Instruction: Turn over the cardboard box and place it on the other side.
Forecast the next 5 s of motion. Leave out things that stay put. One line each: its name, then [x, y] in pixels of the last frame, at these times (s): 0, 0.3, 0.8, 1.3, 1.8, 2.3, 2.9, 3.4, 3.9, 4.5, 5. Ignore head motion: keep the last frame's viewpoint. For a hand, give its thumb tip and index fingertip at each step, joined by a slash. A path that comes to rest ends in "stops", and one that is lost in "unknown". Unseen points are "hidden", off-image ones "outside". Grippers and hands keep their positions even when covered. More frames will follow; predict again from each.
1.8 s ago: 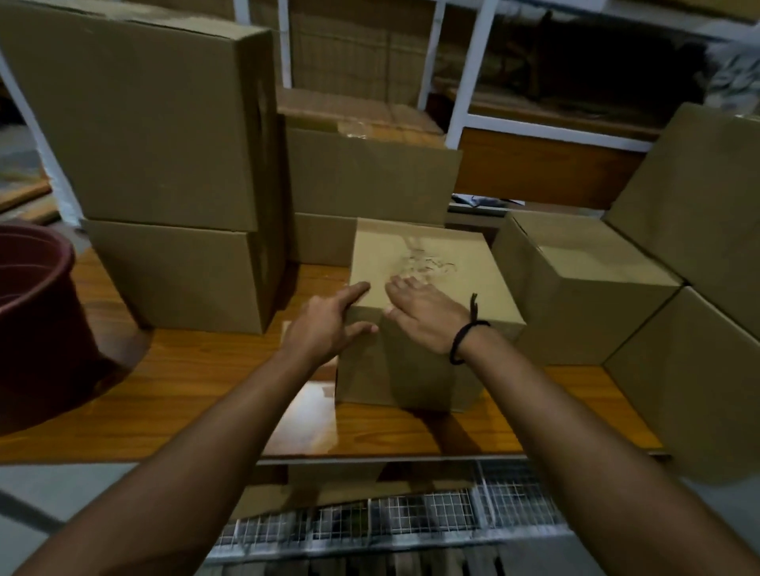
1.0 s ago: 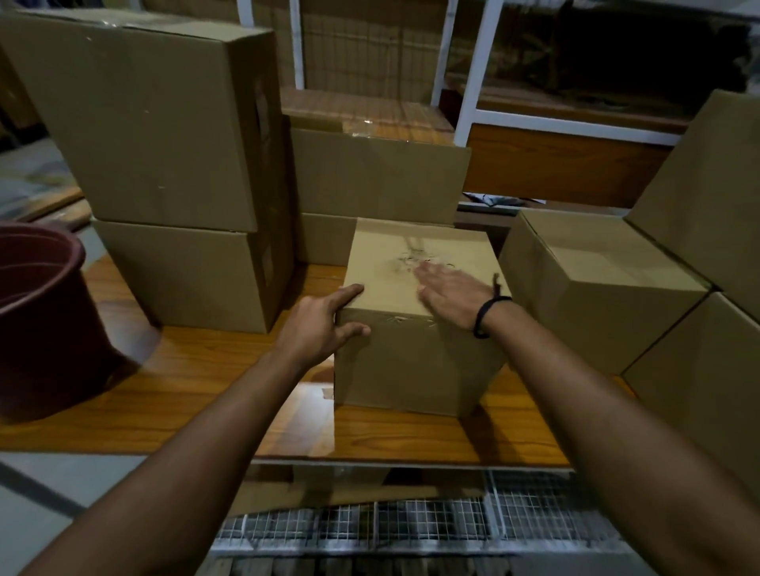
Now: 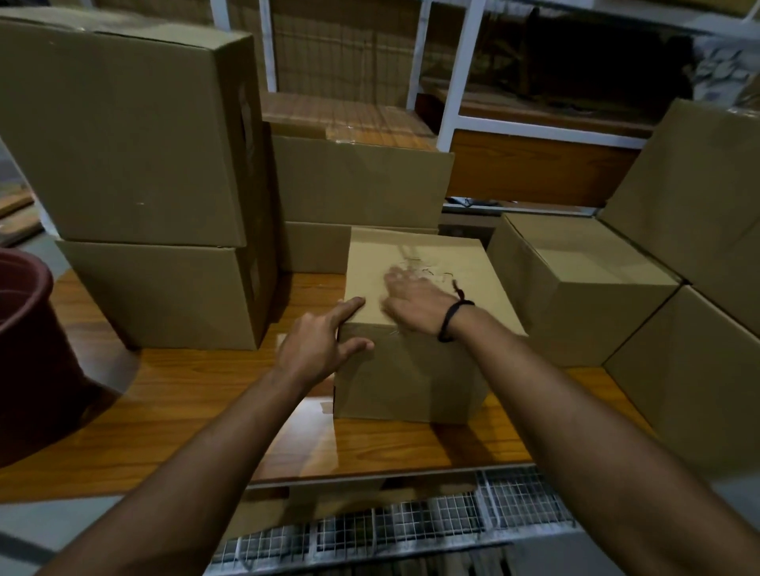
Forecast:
cardboard box with scuffed patch: [422, 324] [422, 323] [421, 323] [421, 321] [424, 321] [414, 325] [411, 323] [402, 311] [399, 332] [408, 347] [579, 414]
left hand: [371, 341]/[358, 292] [372, 341]/[360, 292] [374, 340]/[360, 291] [374, 341]/[361, 292] [374, 339]/[359, 290] [368, 327]/[355, 278] [344, 383]/[324, 328] [345, 350]/[326, 307] [353, 346]/[347, 321] [355, 291]/[353, 269] [577, 382]/[551, 343]
right hand: [386, 300]/[390, 281] [403, 293]/[411, 269] [396, 290]/[388, 271] [404, 281]/[406, 260] [389, 318]/[383, 291] [449, 341]/[457, 303] [451, 344]/[464, 315] [389, 309]/[384, 242] [449, 371]/[482, 325] [460, 323]/[472, 299] [714, 422]/[707, 386]

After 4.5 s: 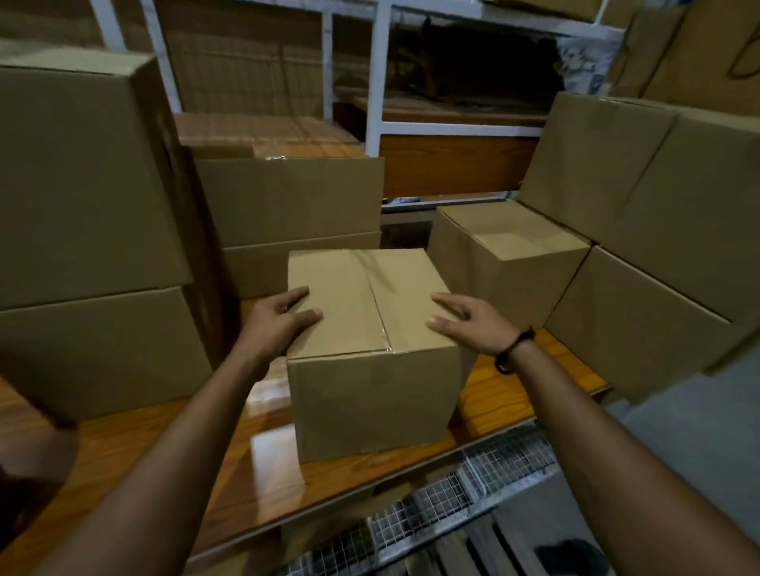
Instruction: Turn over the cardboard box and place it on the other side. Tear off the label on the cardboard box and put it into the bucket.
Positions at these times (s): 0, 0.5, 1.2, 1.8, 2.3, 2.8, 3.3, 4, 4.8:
cardboard box with scuffed patch: [374, 350] [528, 375] [546, 348] [558, 335] [565, 330] stops
cardboard box with white label: [83, 178] [83, 178] [83, 178] [83, 178] [83, 178] outside outside [371, 261] [412, 328]
left hand: [322, 307]/[313, 285] [537, 346]/[507, 317] [597, 310]/[552, 292] [571, 312]/[535, 283] [268, 292]/[230, 260] [22, 242]/outside [55, 219]/outside [327, 333]/[311, 285] [333, 376]/[282, 319]
right hand: [427, 316]/[431, 292] [640, 353]/[628, 325] [648, 315]/[631, 300] [619, 298]/[606, 275] [356, 310]/[346, 247] [123, 246]/[117, 146] [179, 226]/[187, 135] [411, 325]/[435, 264] [418, 368]/[452, 293]

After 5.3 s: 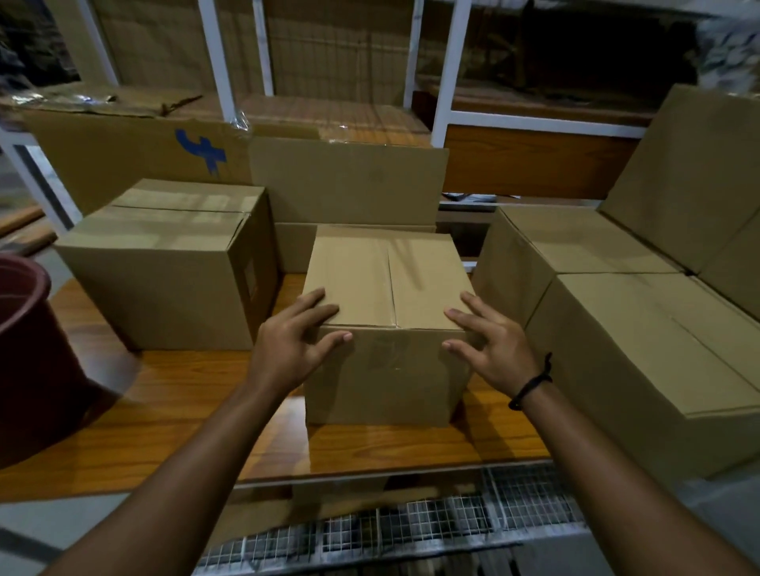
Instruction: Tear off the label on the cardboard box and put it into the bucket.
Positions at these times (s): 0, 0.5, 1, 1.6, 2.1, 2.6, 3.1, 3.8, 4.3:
cardboard box with white label: [389, 323] [385, 326] [384, 296] [378, 306] [381, 312] [372, 312] [376, 315] [381, 339] [378, 290]
left hand: [347, 335]/[334, 303] [322, 264]/[316, 254] [334, 280]/[307, 228] [322, 232]/[279, 198] [333, 262]/[309, 224] [330, 337]/[308, 289] [323, 266]/[321, 252] [340, 266]/[316, 238] [339, 267]/[293, 203]
right hand: [446, 343]/[448, 306] [426, 280]/[438, 256] [425, 282]/[452, 242] [428, 333]/[460, 267] [440, 271]/[464, 235] [427, 343]/[453, 311] [433, 280]/[443, 260] [431, 265]/[442, 248] [430, 280]/[455, 240]

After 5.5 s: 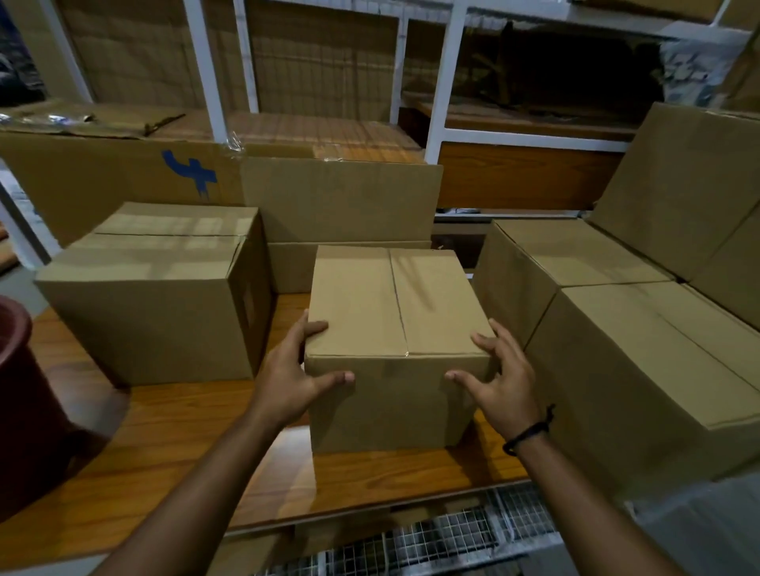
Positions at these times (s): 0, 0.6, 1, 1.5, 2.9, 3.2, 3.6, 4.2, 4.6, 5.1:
cardboard box with white label: [394, 347] [398, 354] [403, 365] [406, 322] [388, 329] [390, 331] [388, 330] [336, 318] [336, 316] [376, 327]
left hand: [354, 378]/[326, 323] [342, 302]/[325, 271] [348, 277]/[317, 252] [362, 273]/[313, 216] [359, 357]/[307, 286] [359, 373]/[302, 311] [340, 354]/[325, 308] [351, 344]/[331, 258] [329, 342]/[303, 251] [319, 359]/[315, 300]
right hand: [449, 373]/[470, 340] [449, 311]/[461, 283] [439, 281]/[456, 257] [454, 284]/[486, 235] [427, 345]/[444, 298] [394, 357]/[400, 295] [429, 348]/[451, 300] [358, 328]/[381, 250] [419, 362]/[451, 305] [435, 360]/[463, 307]

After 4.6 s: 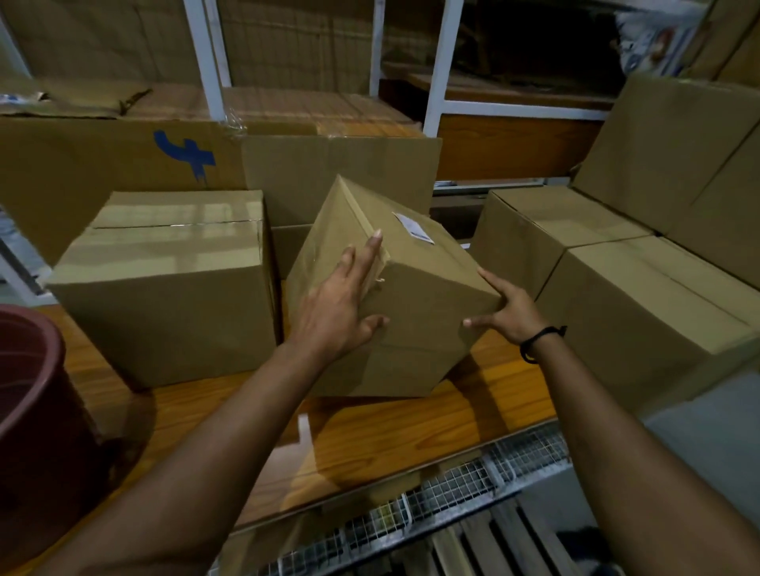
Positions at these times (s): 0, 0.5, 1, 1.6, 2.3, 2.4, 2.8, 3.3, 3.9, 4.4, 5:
cardboard box with white label: [386, 291] [423, 298] [437, 300] [429, 302] stops
left hand: [389, 316]/[372, 228] [373, 334]/[364, 277] [391, 296]/[372, 281] [391, 261]/[385, 254] stops
right hand: [463, 327]/[481, 271] [480, 323]/[499, 272] [493, 291]/[495, 281] [418, 256]/[419, 237] [418, 255]/[411, 231] [414, 255]/[400, 229] [409, 259]/[397, 237] [407, 258]/[390, 238] [418, 259]/[419, 242] [420, 258]/[417, 239] [397, 258]/[387, 236]

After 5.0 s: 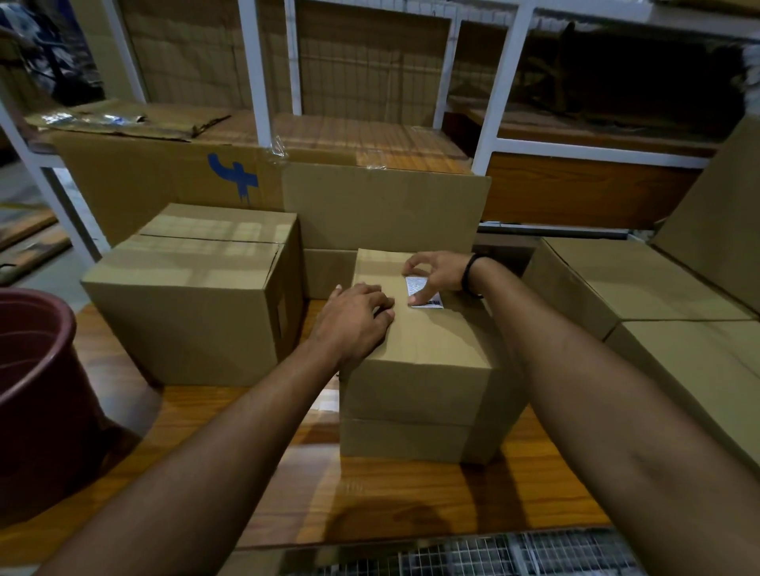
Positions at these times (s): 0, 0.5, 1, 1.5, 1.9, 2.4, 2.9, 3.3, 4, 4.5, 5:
right hand: [406, 302]/[403, 276] [413, 305]/[409, 283] [416, 297]/[416, 271] [423, 302]/[441, 287] [422, 303]/[440, 286] [418, 295]/[440, 281] [419, 293]/[439, 284] [460, 288]/[440, 299] [463, 286]/[440, 295] [462, 283]/[440, 293] [421, 282]/[436, 280]

